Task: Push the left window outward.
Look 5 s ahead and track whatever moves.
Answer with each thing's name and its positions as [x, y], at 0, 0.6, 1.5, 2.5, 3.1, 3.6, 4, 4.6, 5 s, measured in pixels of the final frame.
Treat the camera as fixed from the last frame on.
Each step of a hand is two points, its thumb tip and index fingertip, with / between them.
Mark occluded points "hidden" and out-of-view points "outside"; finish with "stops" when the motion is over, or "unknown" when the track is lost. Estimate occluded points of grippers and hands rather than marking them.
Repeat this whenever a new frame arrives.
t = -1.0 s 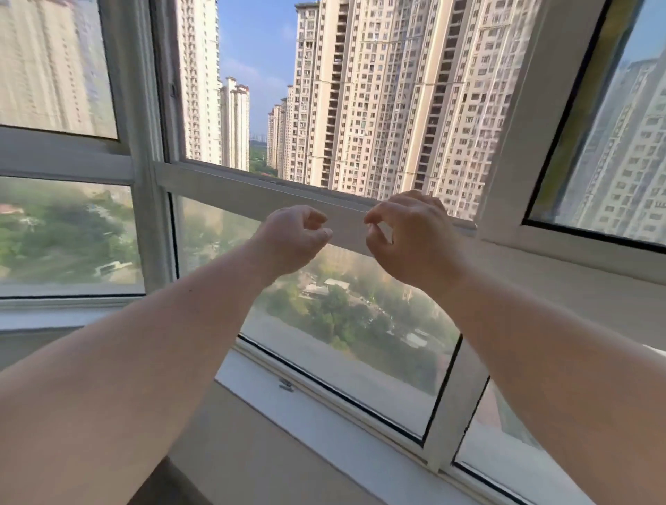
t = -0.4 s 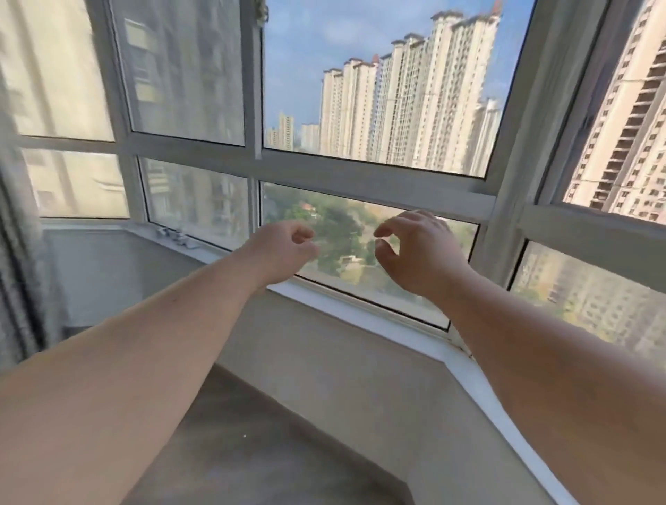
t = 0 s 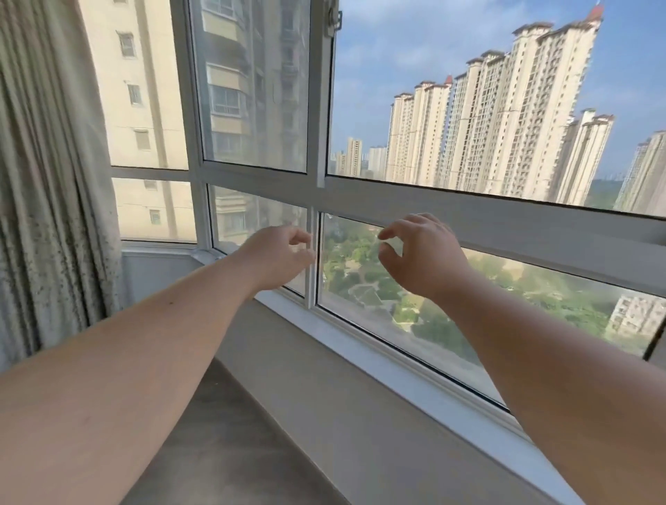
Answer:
sliding glass window sash with grey frame: [256, 85] [256, 85] [256, 85] [257, 131] [281, 132] [288, 120] [294, 117] [313, 118] [331, 119]
left hand: [314, 248]/[312, 234] [183, 207]/[184, 201] [216, 162]/[211, 153] [239, 152]/[233, 148] [256, 155]/[252, 151] [254, 165]/[253, 151] [244, 149]/[246, 138] [261, 155]/[259, 143] [272, 159]/[271, 142]
right hand: [383, 240]/[380, 233] [237, 200]/[237, 195] [232, 157]/[229, 142] [247, 156]/[248, 141] [266, 158]/[271, 149] [260, 153]/[264, 143] [262, 149]/[264, 135] [270, 155]/[271, 138] [286, 156]/[289, 140]

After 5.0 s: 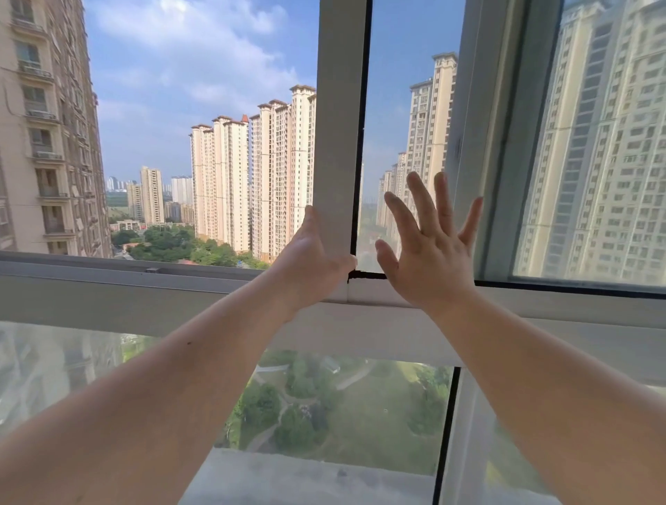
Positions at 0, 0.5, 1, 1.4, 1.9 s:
sliding glass window sash with grey frame: [502, 146] [565, 142] [605, 156] [643, 176] [652, 182]
left hand: [349, 250]/[307, 198] [412, 256]/[363, 201] [471, 267]/[418, 203] [517, 268]/[449, 212] [531, 265]/[460, 211]
right hand: [382, 239]/[391, 193] [440, 243]/[451, 196] [486, 245]/[499, 198] [524, 247]/[539, 198] [541, 258]/[549, 208]

